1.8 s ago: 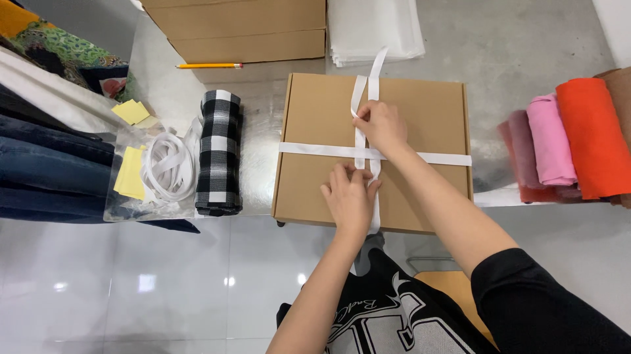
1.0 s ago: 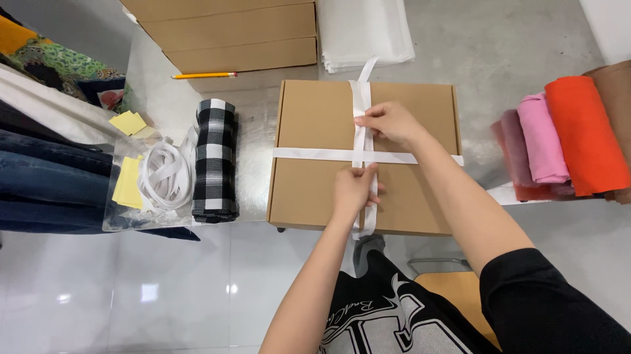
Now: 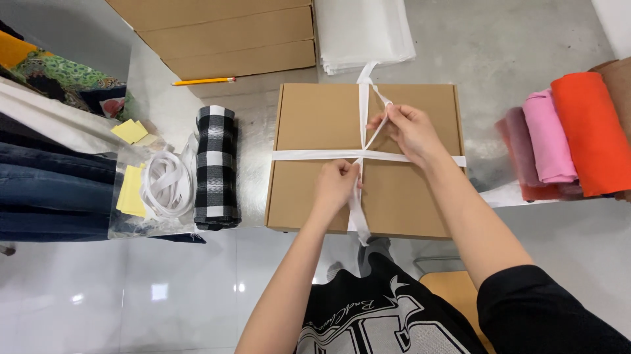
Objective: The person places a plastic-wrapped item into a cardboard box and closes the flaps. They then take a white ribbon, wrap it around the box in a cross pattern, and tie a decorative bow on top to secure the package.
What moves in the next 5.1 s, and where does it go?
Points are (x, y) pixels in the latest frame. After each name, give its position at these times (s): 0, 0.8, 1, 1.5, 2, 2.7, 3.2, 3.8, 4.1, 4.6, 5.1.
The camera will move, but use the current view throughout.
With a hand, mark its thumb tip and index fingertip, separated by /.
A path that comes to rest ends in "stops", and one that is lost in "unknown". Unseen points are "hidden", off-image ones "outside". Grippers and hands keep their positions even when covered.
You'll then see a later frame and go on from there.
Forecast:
white ribbon: (362, 154) (369, 177) (372, 175) (370, 176) (365, 177) (363, 173) (367, 179) (363, 182) stops
left hand: (358, 169)/(358, 178) (351, 185)/(366, 177) (349, 184)/(366, 178) (347, 184)/(366, 178) (352, 185)/(361, 176) (329, 154)/(329, 165) (370, 149)/(366, 162) (367, 163)/(369, 173) (365, 166)/(369, 172) (366, 170)/(373, 164) (379, 173)/(380, 163)
right hand: (386, 105)/(382, 115) (408, 161)/(404, 167) (453, 173)/(456, 161) (425, 186)/(429, 179) (404, 187)/(399, 192) (419, 171)/(414, 184) (390, 142)/(387, 159) (376, 166)/(369, 173) (375, 171)/(364, 168) (373, 173)/(360, 166) (371, 177)/(357, 166)

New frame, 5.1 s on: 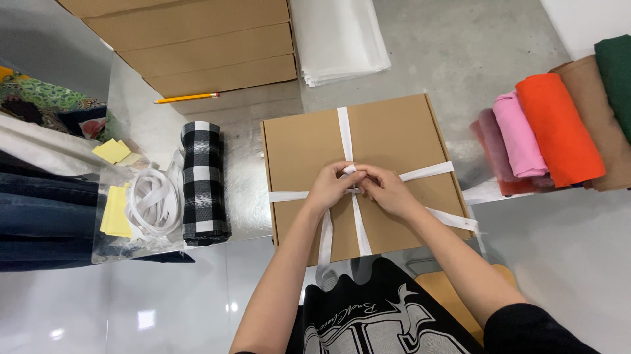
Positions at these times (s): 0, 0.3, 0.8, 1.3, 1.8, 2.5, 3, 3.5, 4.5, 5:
left hand: (369, 175)/(369, 166) (361, 173)/(364, 167) (358, 174)/(363, 167) (360, 171)/(355, 160) (365, 193)/(371, 186) (355, 180)/(365, 178) (358, 183)/(366, 180) (311, 190)/(313, 188) (413, 178)/(414, 175) (342, 174)/(338, 162)
right hand: (361, 179)/(347, 170) (359, 183)/(348, 172) (360, 184)/(355, 174) (365, 179)/(370, 166) (372, 175)/(376, 162) (371, 172)/(365, 169) (369, 175)/(364, 172) (412, 173)/(410, 170) (310, 200)/(312, 202) (390, 167)/(385, 163)

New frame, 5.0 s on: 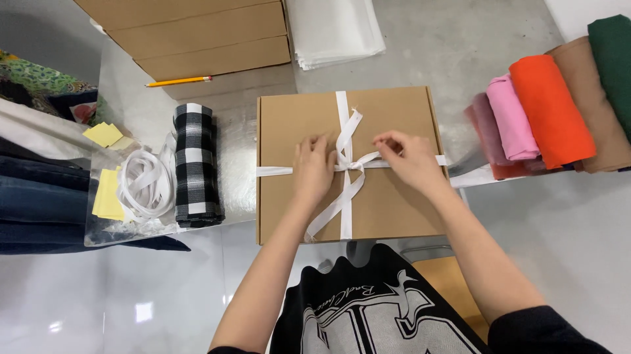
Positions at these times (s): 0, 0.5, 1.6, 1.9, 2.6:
left hand: (334, 154)/(329, 143) (343, 166)/(341, 148) (337, 178)/(339, 174) (333, 185)/(340, 181) (305, 198)/(307, 194)
right hand: (380, 146)/(375, 142) (359, 177)/(357, 161) (366, 175)/(359, 170) (367, 177)/(357, 174) (387, 196)/(373, 202)

